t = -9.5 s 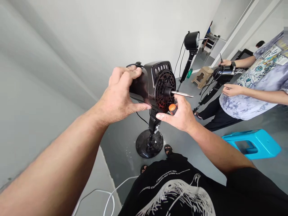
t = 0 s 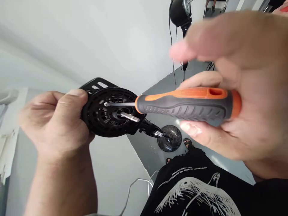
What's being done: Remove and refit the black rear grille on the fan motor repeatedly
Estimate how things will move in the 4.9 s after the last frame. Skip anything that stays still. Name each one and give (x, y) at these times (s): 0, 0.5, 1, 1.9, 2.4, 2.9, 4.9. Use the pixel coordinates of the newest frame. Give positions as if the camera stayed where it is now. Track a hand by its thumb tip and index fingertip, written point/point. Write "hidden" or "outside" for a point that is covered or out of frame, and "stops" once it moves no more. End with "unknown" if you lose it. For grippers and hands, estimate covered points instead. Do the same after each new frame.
orange and black screwdriver: hidden (180, 95) (177, 109) (179, 104) (183, 102) (172, 96) hidden

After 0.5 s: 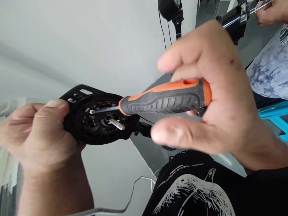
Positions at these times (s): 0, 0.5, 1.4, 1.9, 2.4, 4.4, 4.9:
orange and black screwdriver: (155, 101) (153, 117) (155, 110) (161, 108) (150, 101) hidden (158, 111)
small silver screw: hidden hidden (49, 123) (59, 123) (59, 121) hidden (61, 122)

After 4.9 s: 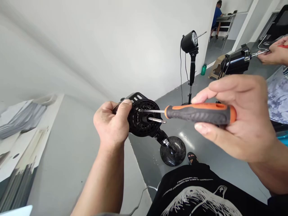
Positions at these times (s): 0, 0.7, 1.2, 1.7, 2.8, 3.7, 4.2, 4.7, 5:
orange and black screwdriver: (189, 113) (190, 113) (188, 111) (186, 104) (186, 119) (188, 108) (187, 106) (187, 103) (186, 103)
left hand: (128, 102)/(121, 112) (128, 103)/(120, 113) (128, 103)/(121, 113) (128, 103)/(120, 113) (127, 103)/(119, 114) (127, 103)/(119, 114) (127, 103)/(120, 113) (135, 118)/(110, 103) (148, 126)/(125, 104)
right hand: (196, 119)/(205, 91) (194, 123)/(193, 91) (196, 116)/(193, 104) (193, 110)/(200, 105) (195, 129)/(184, 112) (193, 113)/(191, 89) (192, 108)/(194, 89) (192, 112)/(196, 79) (190, 104)/(201, 93)

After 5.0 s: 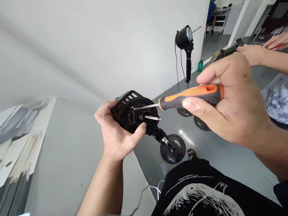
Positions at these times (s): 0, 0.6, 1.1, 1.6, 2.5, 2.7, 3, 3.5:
black plastic motor grille: (139, 114) (138, 114) (139, 114) (139, 113) (139, 107) stops
orange and black screwdriver: (181, 100) (179, 100) (181, 98) (181, 99) (186, 87) (189, 93) (183, 95) (179, 94)
left hand: (145, 125)/(119, 104) (144, 123)/(130, 104) (144, 123)/(128, 103) (143, 122)/(124, 104) (151, 115)/(128, 96) (152, 116)/(128, 97) (147, 114)/(128, 96) (144, 115)/(127, 97)
right hand: (185, 100)/(197, 88) (184, 103)/(190, 88) (183, 108)/(184, 81) (187, 110)/(186, 72) (190, 77)/(200, 80) (192, 110)/(189, 82) (190, 86)/(204, 99) (187, 80)/(199, 91)

